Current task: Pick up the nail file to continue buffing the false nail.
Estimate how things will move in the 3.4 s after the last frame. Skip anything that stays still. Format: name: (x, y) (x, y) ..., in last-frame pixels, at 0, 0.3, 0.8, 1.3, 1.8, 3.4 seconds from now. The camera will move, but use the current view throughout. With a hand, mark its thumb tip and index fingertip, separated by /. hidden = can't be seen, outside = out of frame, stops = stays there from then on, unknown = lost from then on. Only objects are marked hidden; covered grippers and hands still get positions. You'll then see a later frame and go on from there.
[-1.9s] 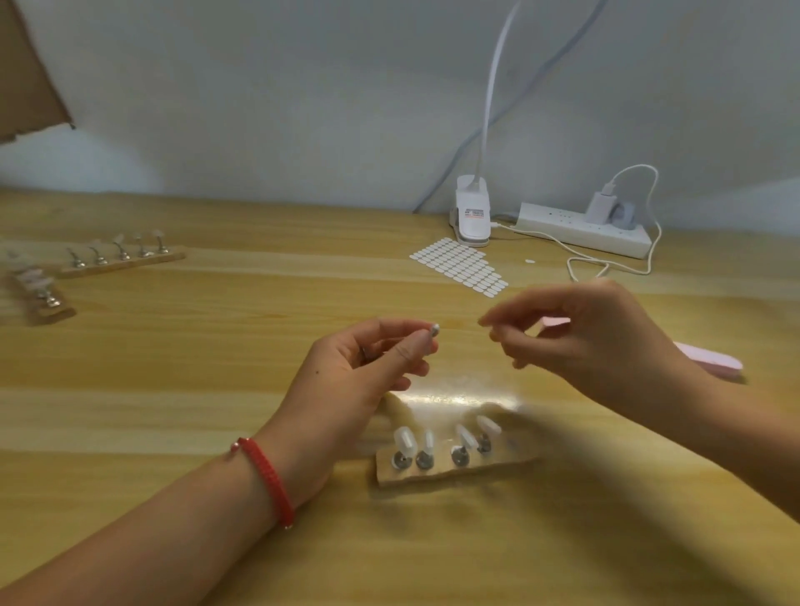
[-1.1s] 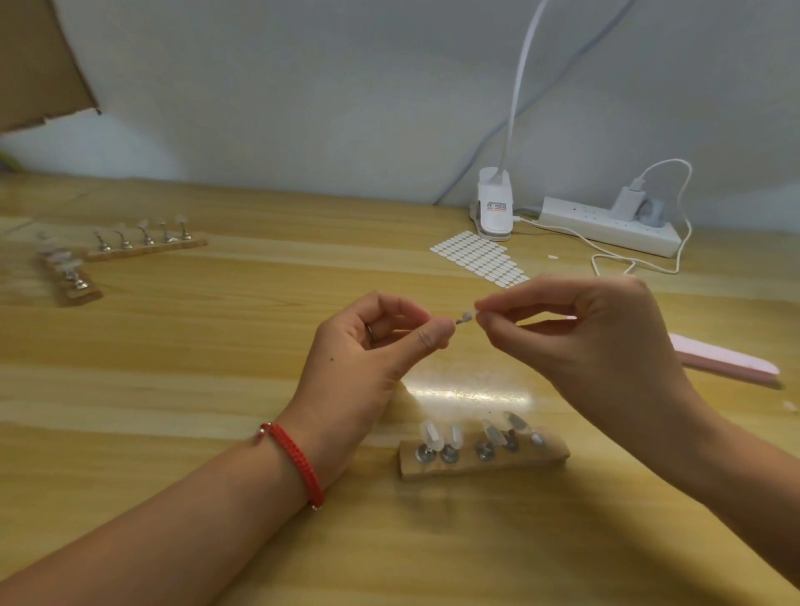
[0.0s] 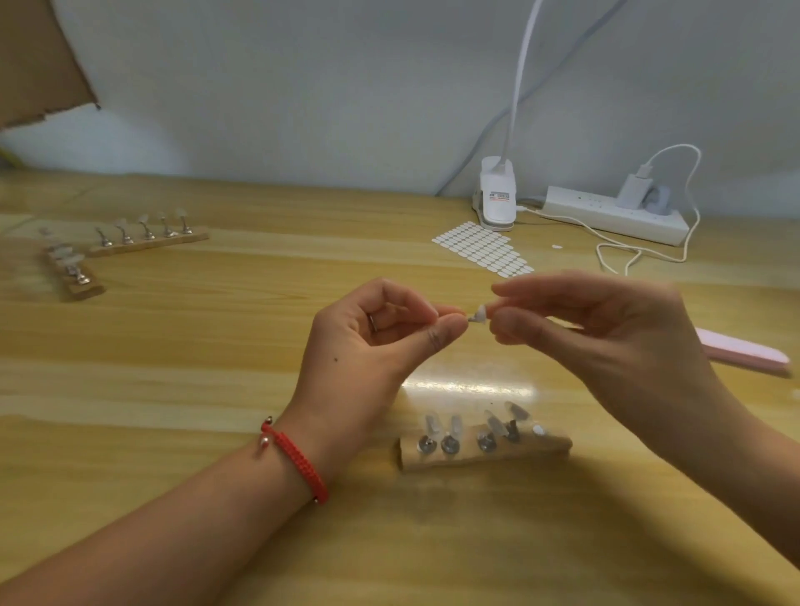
small metal nail holder peg: (475, 316) (496, 331) (538, 383) (538, 381) (568, 370) hidden
small clear false nail: (482, 311) (499, 330) (543, 388) (542, 382) hidden hidden
left hand: (466, 330)/(440, 319) (488, 343)/(456, 331) (540, 384)/(509, 368) (542, 372)/(509, 363) (498, 342)/(466, 281) unknown
right hand: (508, 328)/(493, 286) (524, 342)/(493, 331) (562, 413)/(545, 388) (541, 394)/(530, 329) (581, 380)/(548, 350) unknown

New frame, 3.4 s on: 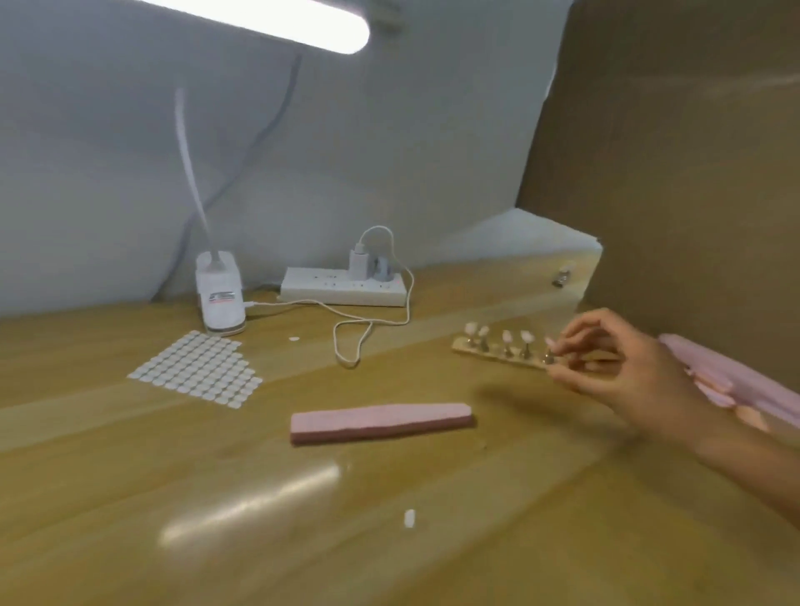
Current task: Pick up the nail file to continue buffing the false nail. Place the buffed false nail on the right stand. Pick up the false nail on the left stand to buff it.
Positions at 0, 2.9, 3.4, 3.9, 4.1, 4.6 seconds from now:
pink nail file: (381, 421) (381, 421) (375, 409) (377, 405) (378, 402) (379, 398)

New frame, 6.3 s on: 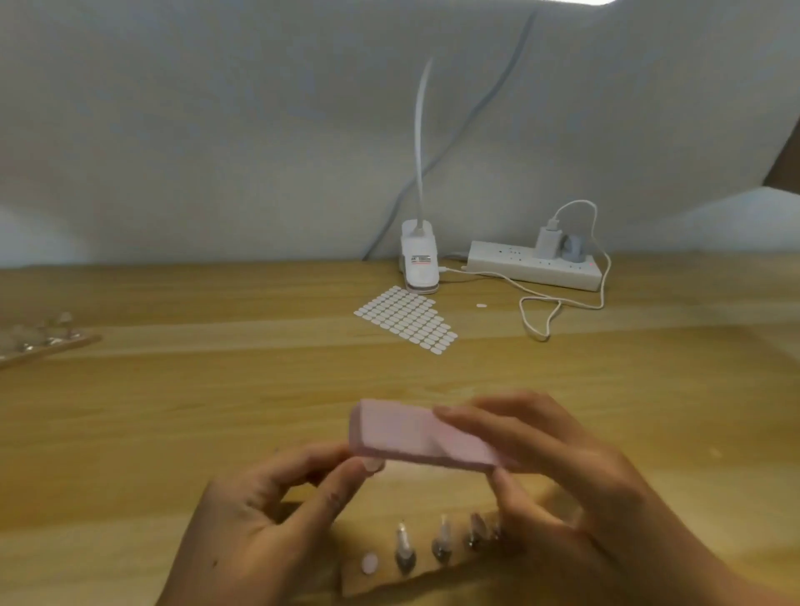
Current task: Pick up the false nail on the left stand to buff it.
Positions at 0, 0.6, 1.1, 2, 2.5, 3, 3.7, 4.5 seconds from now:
wooden false nail stand: (428, 560) (428, 560) (428, 560) (425, 565) (426, 437) stops
pink nail file: (444, 439) (438, 418) (430, 385) (530, 437) (462, 446) (446, 486) (459, 478) (477, 422)
white false nail on metal peg: (372, 464) hidden hidden (332, 436) hidden hidden hidden (397, 508)
left hand: (382, 476)/(385, 454) (367, 488)/(378, 446) (389, 478)/(392, 446) (333, 451)/(348, 425) (391, 518)/(397, 475) (400, 544)/(415, 498) (396, 548)/(411, 506) (392, 528)/(421, 529)
right hand: (491, 486)/(426, 417) (419, 500)/(388, 464) (474, 469)/(395, 425) (493, 578)/(450, 439) (470, 513)/(408, 449) (391, 536)/(255, 561) (450, 533)/(367, 542) (447, 512)/(393, 529)

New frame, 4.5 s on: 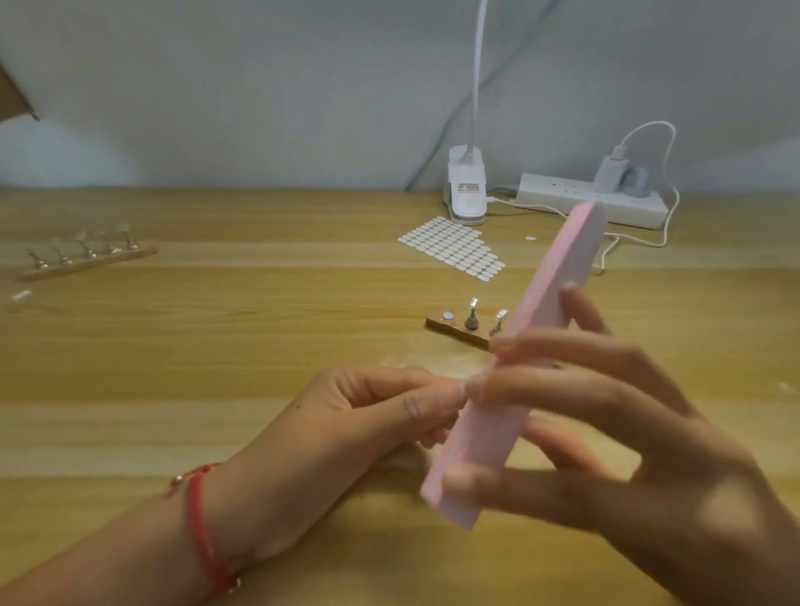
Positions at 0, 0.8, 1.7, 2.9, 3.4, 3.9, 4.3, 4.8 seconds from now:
pink nail file: (521, 350) (545, 321) (530, 353) (587, 295) (585, 307) (582, 324) (522, 387) (515, 408)
white false nail on metal peg: (466, 389) (462, 392) hidden (473, 409) (464, 399) (467, 396) (470, 407) (468, 405)
left hand: (469, 396)/(485, 415) (468, 416)/(482, 429) (457, 433)/(467, 457) (461, 421)/(491, 425) (473, 433)/(473, 408) (484, 443)/(485, 414) (468, 441)/(489, 418) (480, 462)/(491, 460)
right hand: (516, 398)/(464, 405) (522, 401)/(466, 405) (509, 434)/(460, 431) (583, 331)/(549, 286) unknown

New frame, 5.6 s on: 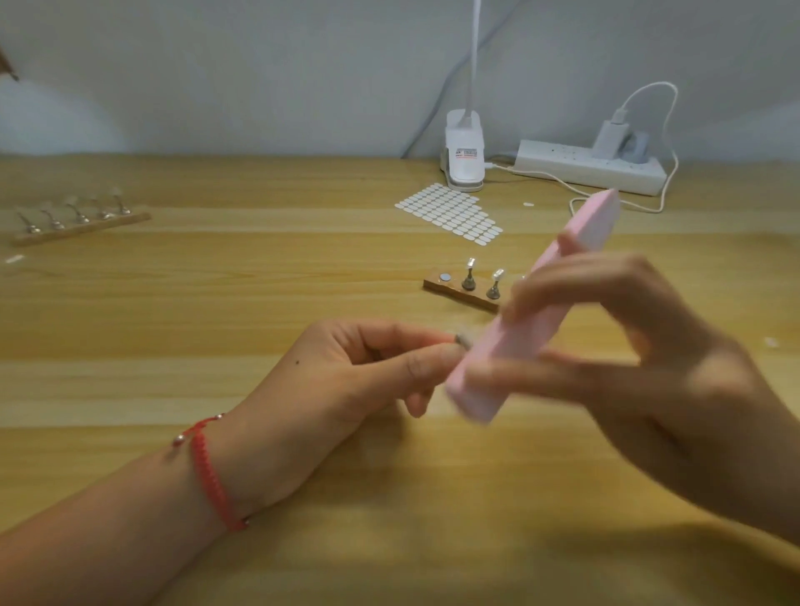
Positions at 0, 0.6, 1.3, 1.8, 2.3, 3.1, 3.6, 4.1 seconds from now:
pink nail file: (535, 306) hidden hidden hidden hidden (674, 466) (663, 462) hidden
white false nail on metal peg: (462, 341) hidden hidden hidden hidden (522, 439) hidden hidden

